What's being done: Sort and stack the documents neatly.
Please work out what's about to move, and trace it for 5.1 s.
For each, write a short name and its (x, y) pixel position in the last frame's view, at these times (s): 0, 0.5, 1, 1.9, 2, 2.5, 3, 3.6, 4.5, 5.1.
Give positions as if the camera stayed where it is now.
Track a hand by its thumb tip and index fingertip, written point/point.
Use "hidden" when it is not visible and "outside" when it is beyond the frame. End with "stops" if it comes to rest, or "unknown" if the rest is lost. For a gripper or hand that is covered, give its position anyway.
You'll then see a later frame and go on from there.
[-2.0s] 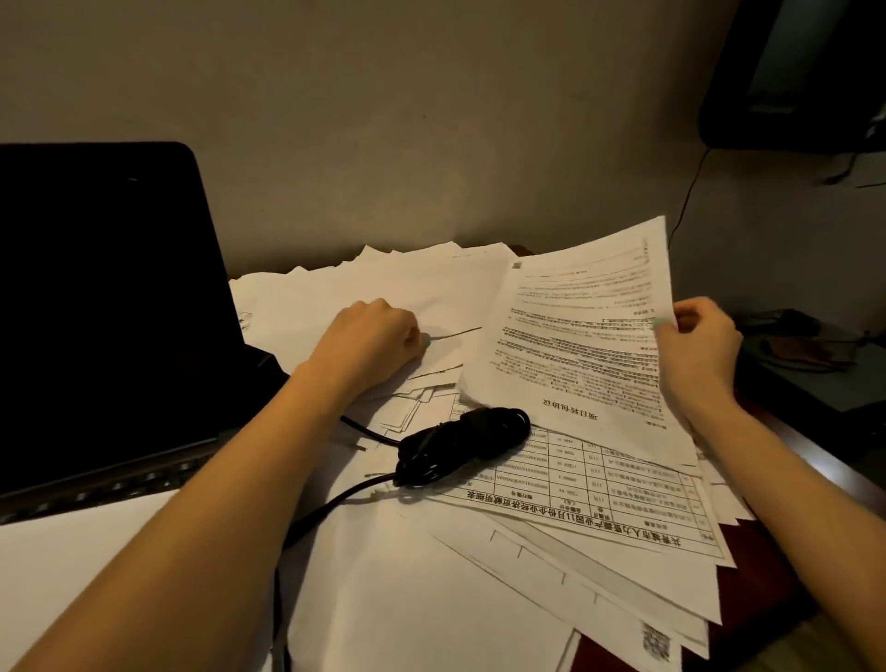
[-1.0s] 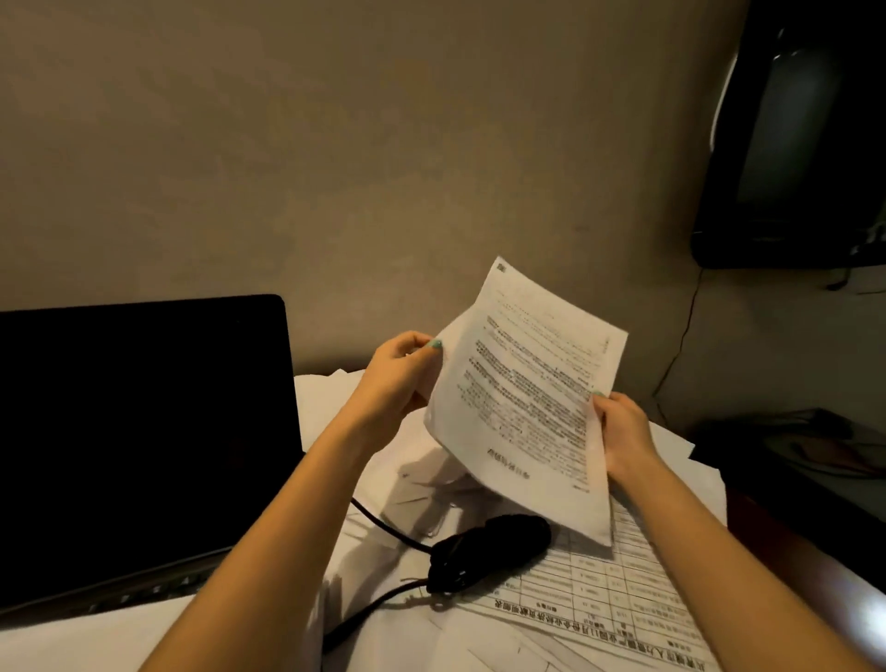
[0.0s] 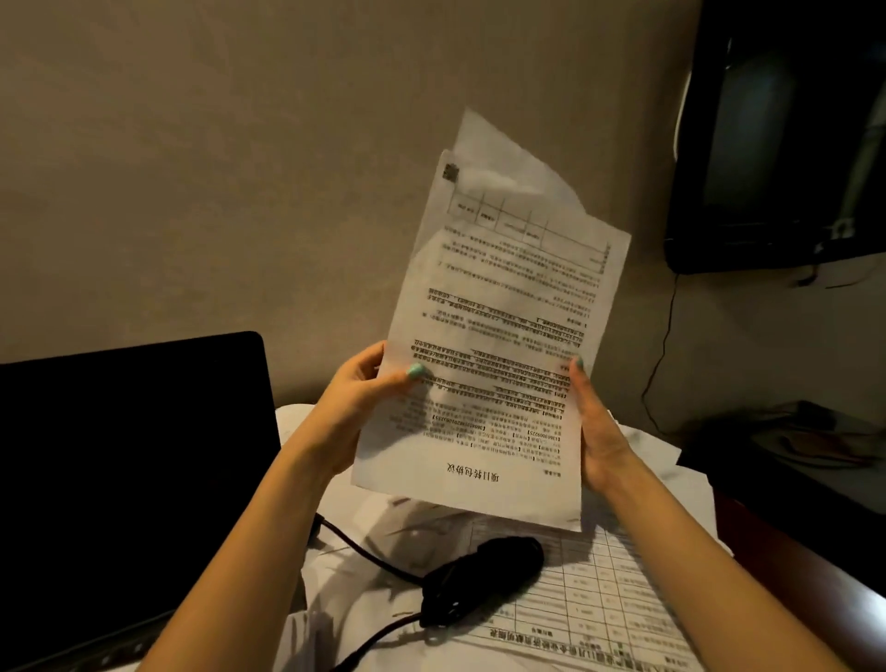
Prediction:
printed text document: (496, 346) (496, 370) (495, 355) (408, 322) (395, 350) (246, 472) outside outside stops
white paper sheet: (505, 163) (500, 198) hidden hidden hidden hidden hidden hidden hidden hidden
blank sheet bundled with printed table form: (602, 596) (602, 596) (602, 596) (602, 596) (602, 596) (602, 596) (602, 596) (602, 596) (602, 596) (600, 503)
blank white sheet: hidden hidden hidden hidden hidden hidden (449, 483) (449, 483) (460, 434) (465, 424)
left hand: (425, 376)/(431, 356) (422, 388)/(431, 369) (429, 393)/(428, 382) (364, 412)/(358, 401) (292, 406)/(288, 390) outside outside (284, 551)/(278, 529) (405, 446)/(354, 440) (388, 420)/(376, 421)
right hand: (562, 362)/(519, 365) (542, 360)/(546, 359) (534, 388)/(532, 381) (524, 393)/(518, 377) (527, 390)/(517, 385) (370, 509)/(361, 488) outside (482, 463)/(492, 456) (627, 454)/(637, 457) (641, 435)/(648, 439)

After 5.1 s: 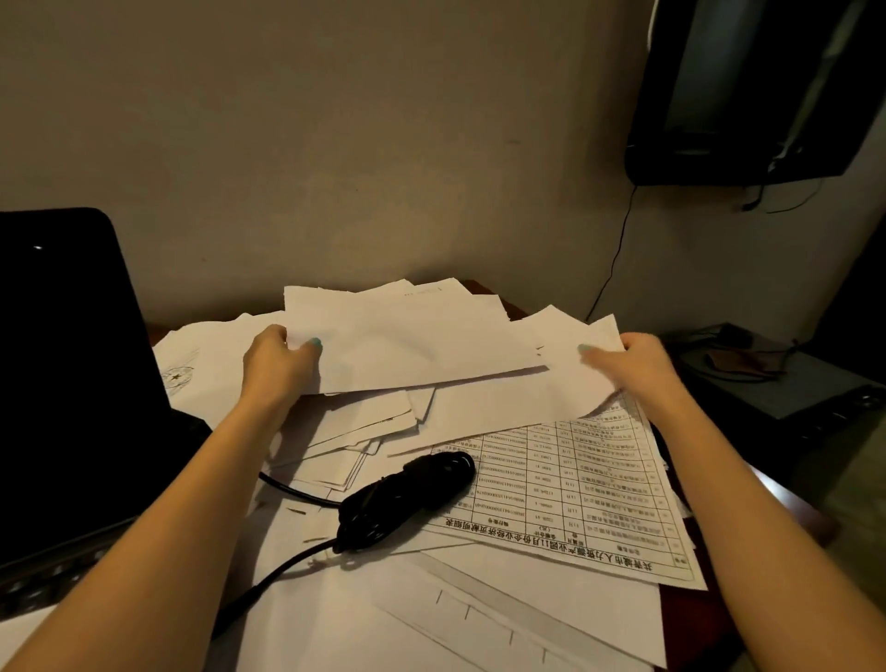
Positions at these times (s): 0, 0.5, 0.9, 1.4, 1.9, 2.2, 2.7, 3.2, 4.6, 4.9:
blank sheet bundled with printed table form: (540, 416) (599, 307) (653, 276) (617, 319) (764, 237) (883, 157) (565, 265) (432, 332) (458, 282) (464, 287)
blank white sheet: (401, 339) (409, 323) (402, 333) (378, 333) (377, 282) (408, 269) (351, 321) (310, 283) (494, 151) (537, 159)
left hand: (312, 336)/(298, 337) (340, 320)/(333, 310) (308, 309)/(308, 346) (283, 309)/(276, 322) (285, 291)/(291, 297) (293, 282)/(298, 293) (293, 298)/(299, 303) (332, 361)/(326, 337) (329, 273)/(322, 260) (353, 278)/(337, 258)
right hand: (586, 349)/(592, 353) (682, 303)/(689, 299) (737, 310)/(752, 305) (664, 351)/(675, 347) (818, 321)/(830, 302) (878, 282)/outside (631, 329)/(633, 331) (528, 378)/(540, 333) (590, 286)/(585, 272) (604, 267)/(604, 254)

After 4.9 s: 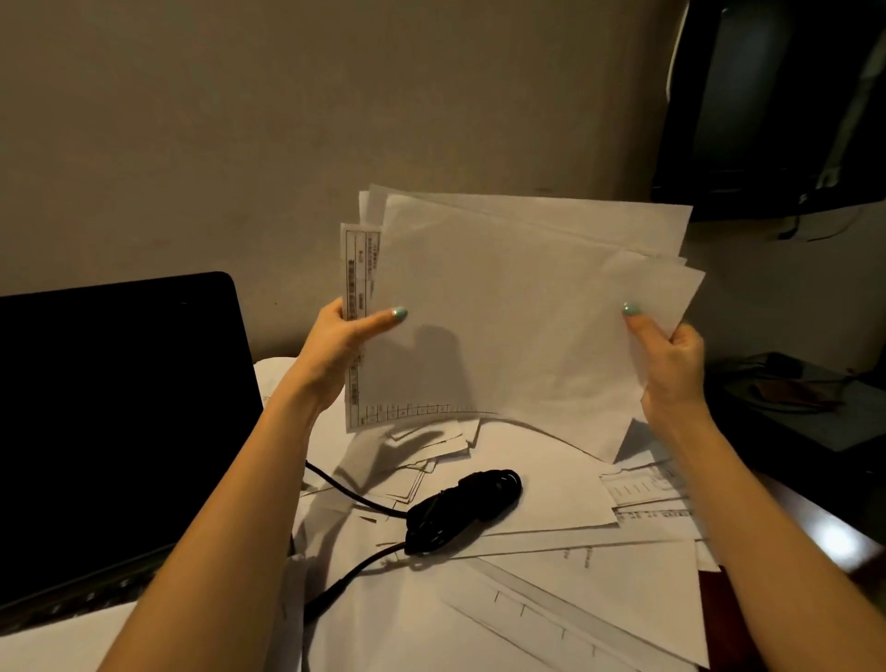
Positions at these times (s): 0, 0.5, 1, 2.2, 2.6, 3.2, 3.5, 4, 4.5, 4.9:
blank sheet bundled with printed table form: (509, 326) (498, 324) (481, 320) (119, 483) (93, 594) outside stops
few white sheets: hidden hidden hidden hidden hidden (453, 381) (453, 381) (456, 360) (551, 342) (562, 345)
left hand: (415, 319)/(401, 304) (405, 316)/(401, 305) (405, 368)/(403, 371) unknown
right hand: (631, 306)/(632, 294) (580, 331)/(595, 319) (560, 376)/(558, 367) outside outside (433, 531)/(448, 514) (544, 420)/(548, 444) (509, 365)/(527, 386) (620, 354)/(616, 355) (632, 346)/(626, 349)

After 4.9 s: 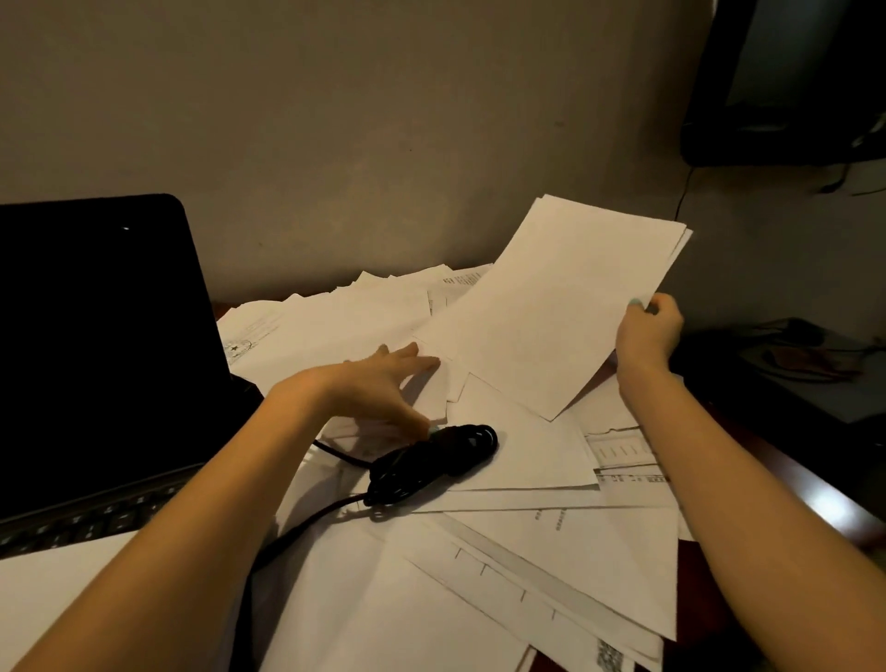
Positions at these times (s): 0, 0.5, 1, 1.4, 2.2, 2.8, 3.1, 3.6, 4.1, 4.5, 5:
few white sheets: (561, 298) (568, 300) (583, 292) (565, 238) (553, 241) (615, 213) (627, 234) (668, 207) (599, 287) (562, 262) (427, 247)
stamped printed document: (408, 388) (407, 376) (380, 288) (372, 186) (400, 349) (467, 268) (498, 304) (503, 272) (332, 207) (154, 101) outside
left hand: (435, 423)/(440, 357) (422, 360)/(410, 373) (378, 167)/(371, 187) (376, 17)/(370, 42) outside/(444, 39) (461, 239)/(429, 230) (487, 259)/(483, 236) (451, 249)/(454, 280) (307, 111)/(339, 121) (186, 17)/outside outside
right hand: (639, 301)/(632, 305) (649, 299)/(643, 301) (673, 296)/(672, 295) (691, 188)/(689, 181) (643, 96)/(621, 100) (765, 114)/(748, 132) (761, 116)/(743, 133) (818, 77)/(797, 90) (700, 176)/(682, 185) (695, 52)/(684, 76) (493, 98)/(506, 117)

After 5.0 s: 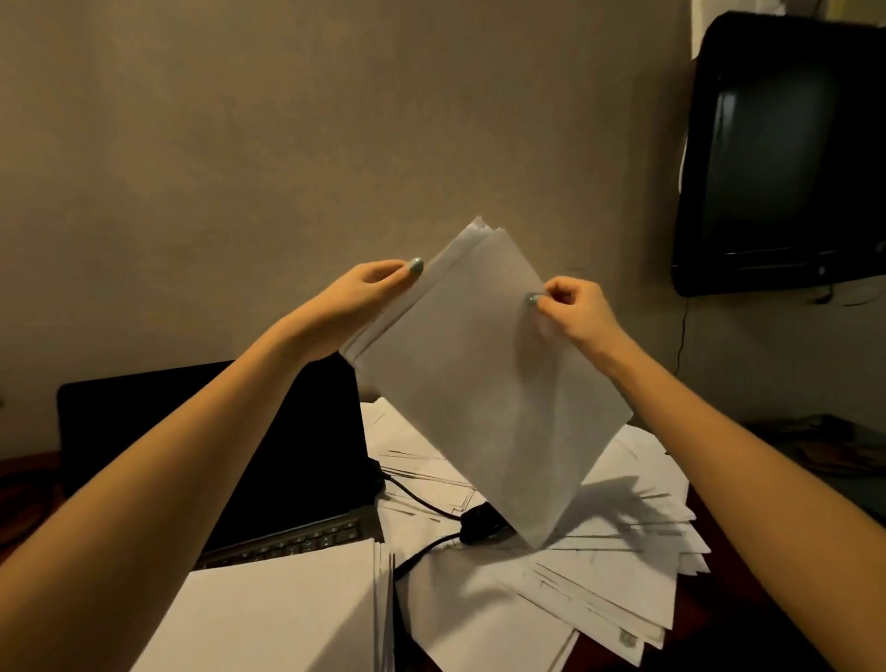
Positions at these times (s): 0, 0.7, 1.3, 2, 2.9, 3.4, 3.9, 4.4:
few white sheets: (496, 374) (542, 325) (540, 367) (402, 383) outside stops
left hand: (424, 265)/(438, 283) (493, 293)/(496, 283) (513, 388)/(511, 386) (330, 424)/(327, 420) outside (412, 448)/(404, 428) (442, 436)/(392, 424) (429, 443)/(411, 450)
right hand: (530, 300)/(537, 312) (608, 301)/(606, 297) (596, 373)/(605, 399) (521, 395)/(517, 391) (370, 578)/(379, 539) (544, 453)/(554, 441) (549, 440)/(587, 447) (544, 450)/(573, 452)

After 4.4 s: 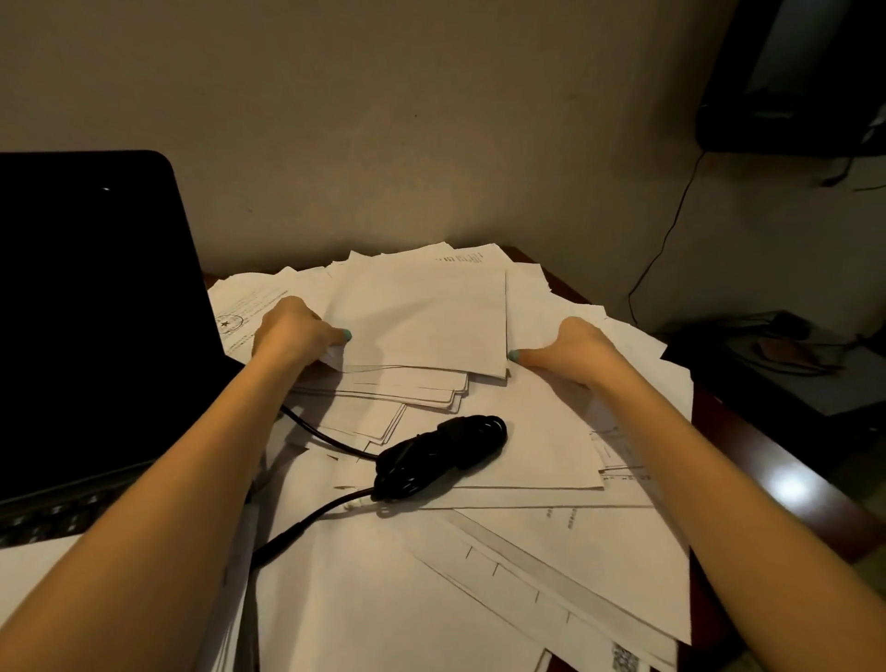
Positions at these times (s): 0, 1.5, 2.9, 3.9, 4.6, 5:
thin stack of white sheets: (415, 316) (467, 188) (534, 216) (402, 194) (186, 405) outside
plain white sheet: (540, 388) (649, 251) hidden hidden hidden hidden
left hand: (348, 334)/(321, 344) (350, 245)/(358, 259) (446, 275)/(447, 249) (373, 268)/(366, 255) outside outside
right hand: (509, 351)/(548, 354) (687, 283)/(677, 277) (598, 229)/(610, 216) (577, 267)/(565, 267) (530, 353)/(514, 341) (319, 404)/(293, 376)

